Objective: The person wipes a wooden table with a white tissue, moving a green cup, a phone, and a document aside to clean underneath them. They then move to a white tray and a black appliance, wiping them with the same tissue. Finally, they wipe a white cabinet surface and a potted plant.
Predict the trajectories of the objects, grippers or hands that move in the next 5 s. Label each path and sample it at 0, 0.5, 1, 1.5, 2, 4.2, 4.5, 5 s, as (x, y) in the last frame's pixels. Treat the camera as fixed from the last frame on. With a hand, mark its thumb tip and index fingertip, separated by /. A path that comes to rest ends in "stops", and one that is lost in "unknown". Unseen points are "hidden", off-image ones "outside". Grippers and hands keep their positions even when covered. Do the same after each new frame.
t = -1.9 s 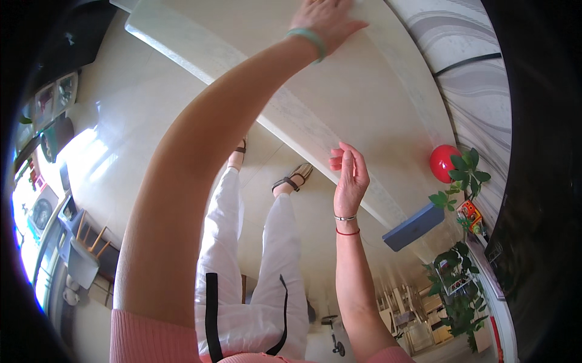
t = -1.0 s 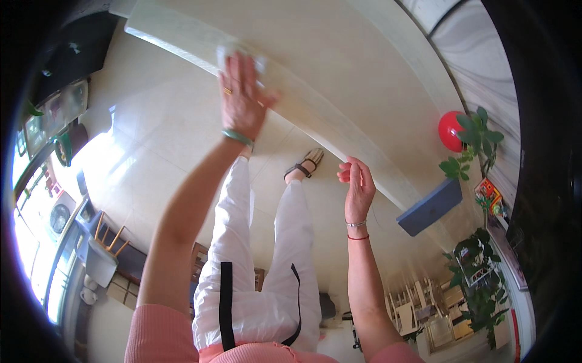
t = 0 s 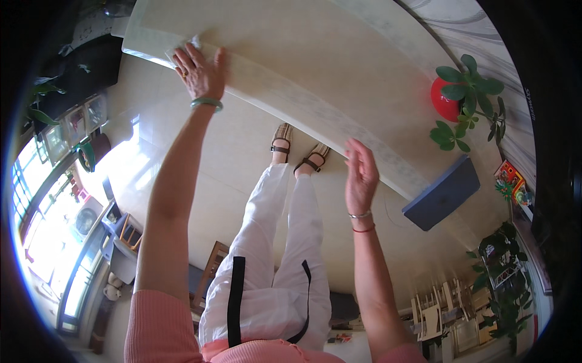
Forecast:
crumpled white tissue: (185, 51) (416, 51) (390, 129) (440, 122) hidden (463, 109) (460, 104) (459, 111)
left hand: (228, 52)/(189, 42) (414, 78)/(416, 41) (371, 176)/(394, 146) (430, 157)/(445, 133) (452, 136)/(465, 120) (447, 113)/(442, 66) stops
right hand: (353, 151)/(352, 140) (378, 107)/(394, 86) (385, 191)/(377, 182) (426, 212)/(420, 201) (444, 219)/(439, 210) (466, 118)/(468, 98) (469, 103)/(468, 88) (456, 80)/(455, 69)

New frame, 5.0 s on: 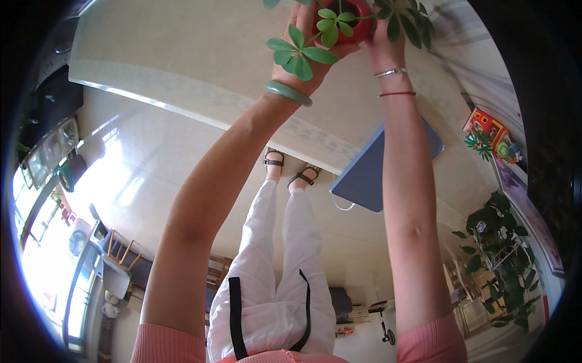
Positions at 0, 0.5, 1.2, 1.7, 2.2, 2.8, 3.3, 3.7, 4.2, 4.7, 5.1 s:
crumpled white tissue: (368, 41) (366, 48) hidden hidden hidden (302, 19) (324, 54) (358, 69) (347, 38) (372, 50) (354, 51)
small plant in a round red pot: (344, 18) (346, 20) (338, 20) (347, 23) (349, 22) (345, 19) (336, 26) (336, 26) (338, 19) (336, 22) (325, 31)
left hand: (353, 47)/outside (352, 48)/outside (303, 63)/(296, 52) outside outside (316, 39)/(312, 18) (331, 71)/(331, 55) (305, 56)/(289, 25) (345, 51)/outside (335, 57)/outside (304, 66)/(297, 31)
right hand: (365, 11)/(364, 2) (363, 49)/(354, 40) (321, 82)/(332, 73) (321, 40)/(366, 4) (317, 39)/(368, 2) (356, 17)/outside (340, 56)/(365, 30) (363, 66)/(368, 63) (334, 43)/(356, 39) (380, 26)/(389, 22) (354, 68)/(347, 55)

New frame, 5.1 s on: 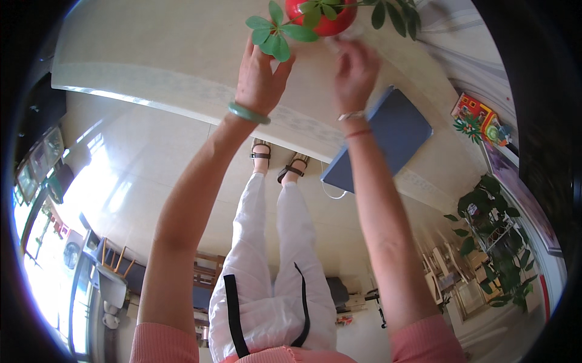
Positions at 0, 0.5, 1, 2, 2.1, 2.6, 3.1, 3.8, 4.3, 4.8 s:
crumpled white tissue: (344, 39) (338, 81) (334, 32) (434, 81) (434, 84) (405, 111) (445, 83) (438, 140) (422, 180) (423, 184)
blue tablet in a cover: (380, 142) (380, 142) (380, 142) (381, 142) (381, 142) (336, 126) (349, 121) (352, 120) (348, 123) (349, 143)
left hand: (294, 55)/(287, 19) (287, 86)/(286, 69) (285, 49)/(278, 14) (361, 135)/(347, 114) (362, 136)/(348, 115) (302, 111)/(290, 89) (310, 102)/(293, 82) (306, 94)/(287, 73) (302, 99)/(283, 79) (287, 156)/(281, 141)
right hand: (343, 56)/(337, 43) (328, 94)/(327, 83) (322, 35)/(327, 23) (418, 90)/(418, 78) (420, 93)/(418, 82) (394, 116)/(391, 107) (424, 87)/(429, 75) (422, 143)/(431, 131) (400, 182)/(412, 171) (420, 182)/(422, 172)

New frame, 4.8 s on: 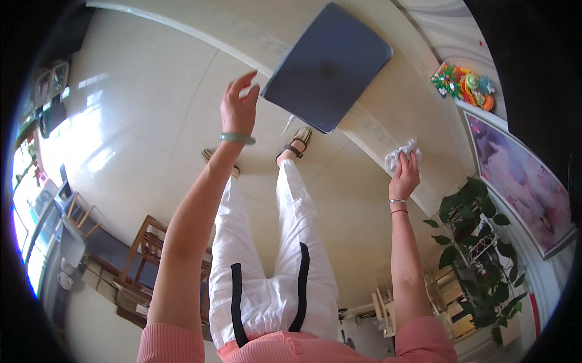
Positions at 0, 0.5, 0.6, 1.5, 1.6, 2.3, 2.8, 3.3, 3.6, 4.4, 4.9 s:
crumpled white tissue: (402, 157) (385, 155) (385, 155) hidden hidden hidden hidden hidden hidden hidden hidden
left hand: (257, 87)/(255, 73) (211, 186)/(221, 183) (185, 196)/(198, 192) (73, 259)/(69, 240) (68, 258)/(63, 241) (51, 254)/(46, 244) (33, 229)/(30, 220) (33, 219)/(31, 217) (30, 217)/(29, 218) unknown
right hand: (399, 162)/(402, 150) (345, 150)/(349, 141) (262, 164)/(267, 155) (51, 219)/(63, 218) (46, 217)/(57, 217) (30, 224)/(36, 226) unknown

